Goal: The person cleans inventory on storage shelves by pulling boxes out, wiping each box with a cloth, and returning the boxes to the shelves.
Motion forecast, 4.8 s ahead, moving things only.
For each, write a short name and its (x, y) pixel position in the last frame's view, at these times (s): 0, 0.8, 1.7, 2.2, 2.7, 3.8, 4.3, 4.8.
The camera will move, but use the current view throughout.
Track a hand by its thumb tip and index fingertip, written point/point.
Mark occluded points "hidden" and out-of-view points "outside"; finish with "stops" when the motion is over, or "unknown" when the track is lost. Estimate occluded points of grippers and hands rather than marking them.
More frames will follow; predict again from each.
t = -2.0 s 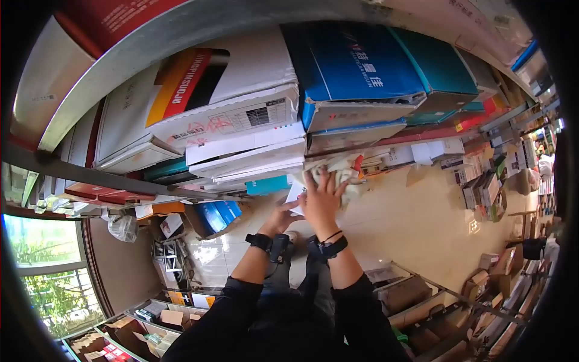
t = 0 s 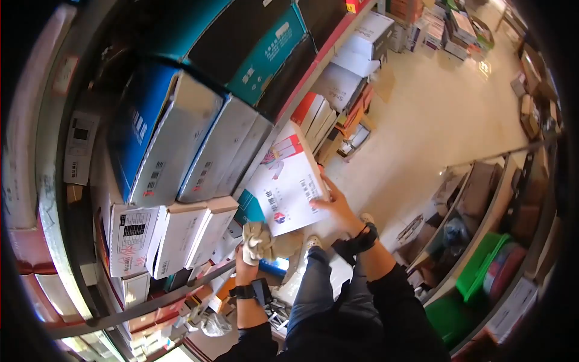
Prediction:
cream cleaning cloth: (265, 243) (273, 218) (270, 275) (256, 272) (255, 256) (324, 224) stops
white box with woman's picture: (285, 181) (277, 212) (235, 238) (234, 234) (239, 226) (232, 227) stops
left hand: (252, 242)/(253, 233) (266, 222)/(267, 212) (263, 277)/(262, 272) (255, 284)/(246, 275) (252, 265)/(243, 257) (222, 249)/(236, 241) (209, 247)/(217, 236) (204, 249)/(214, 238)
right hand: (313, 204)/(323, 174) (328, 227)/(328, 200) (288, 247)/(291, 216) (257, 226)/(260, 209) (258, 231)/(261, 230) (331, 229)/(326, 217) stops

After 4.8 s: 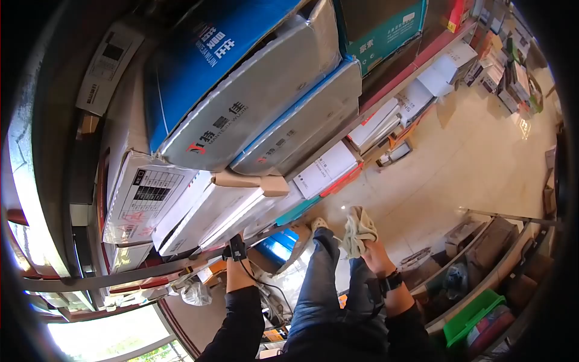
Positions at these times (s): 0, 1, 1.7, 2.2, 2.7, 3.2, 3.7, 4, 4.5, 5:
cream cleaning cloth: (358, 233) (332, 231) (383, 199) (330, 176) (339, 157) (328, 186) (316, 214) (393, 165) (319, 214) (346, 223)
white box with woman's picture: hidden hidden (278, 223) (312, 192) (320, 193) (325, 185) (330, 171) (325, 175) (326, 163) (328, 165)
left hand: (216, 220)/(229, 211) (219, 234)/(227, 223) (253, 253)/(261, 235) (299, 220)/(303, 206) (295, 219)/(305, 209) (294, 229)/(306, 217) (302, 229)/(305, 216) (289, 218)/(305, 211) (281, 213)/(299, 201) (311, 207)/(327, 198)
right hand: (361, 243)/(359, 224) (337, 242)/(334, 223) (377, 216)/(395, 190) (320, 209)/(313, 181) (333, 173)/(336, 152) (313, 169)/(312, 159) (320, 244)/(319, 233) (390, 181)/(402, 166) (312, 237)/(322, 223) (347, 236)/(352, 216)

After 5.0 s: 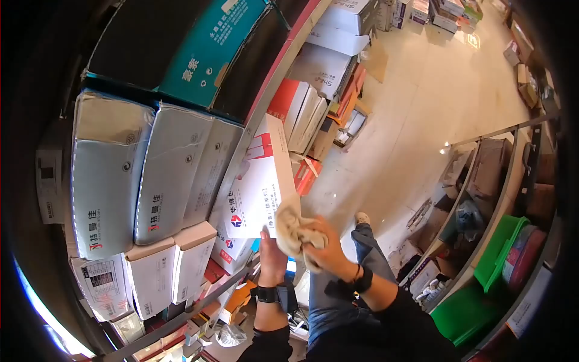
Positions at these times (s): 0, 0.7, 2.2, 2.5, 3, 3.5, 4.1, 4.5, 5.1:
cream cleaning cloth: (299, 233) (234, 261) (293, 233) (281, 199) (289, 209) (313, 213) (312, 225) (311, 207) (306, 219)
white box with woman's picture: (261, 183) (258, 186) (335, 200) (348, 222) (352, 219) (350, 231) (366, 255) (356, 259) (365, 181)
left hand: (258, 231)/(276, 214) (232, 267)/(233, 260) (292, 240)/(287, 216) (283, 214)/(276, 190) (296, 217)/(286, 196) (315, 234)/(334, 218) (304, 229)/(315, 200) (306, 223)/(313, 198) (309, 236)/(308, 213)
right hand: (305, 246)/(302, 224) (272, 208)/(285, 182) (373, 218)/(354, 214) (391, 235)/(372, 225) (395, 240)/(380, 214) (383, 252)/(381, 215) (419, 265)/(393, 234) (406, 270)/(386, 238) (404, 222)/(380, 206)

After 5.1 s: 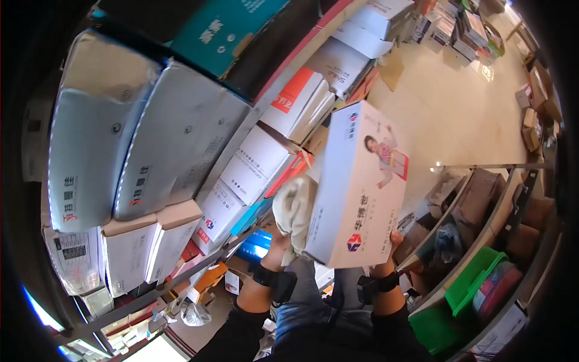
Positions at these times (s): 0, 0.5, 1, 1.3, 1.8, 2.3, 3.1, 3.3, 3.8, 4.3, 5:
cream cleaning cloth: (295, 213) (237, 275) (235, 292) (227, 304) (216, 303) (217, 301) (224, 292) (222, 293) (222, 294) (219, 287) (212, 281)
white box with woman's picture: (360, 186) (313, 202) (211, 253) (194, 257) hidden hidden hidden hidden hidden hidden hidden
left hand: (296, 231)/(297, 207) (235, 284)/(234, 266) (228, 298)/(227, 285) (224, 311)/(221, 301) (214, 312)/(212, 302) (213, 308)/(213, 297) (219, 303)/(218, 289) (218, 303)/(217, 291) (218, 302)/(218, 291) (214, 298)/(213, 286) (208, 288)/(208, 277)
right hand: (391, 233)/(370, 213) (349, 240)/(340, 220) (221, 243)/(221, 215) (187, 229)/(185, 219) (184, 233)/(183, 224) (192, 239)/(191, 231) (230, 238)/(232, 234) (234, 236)/(236, 232) (227, 242)/(230, 237) (197, 237)/(199, 232) (189, 258)/(186, 251)

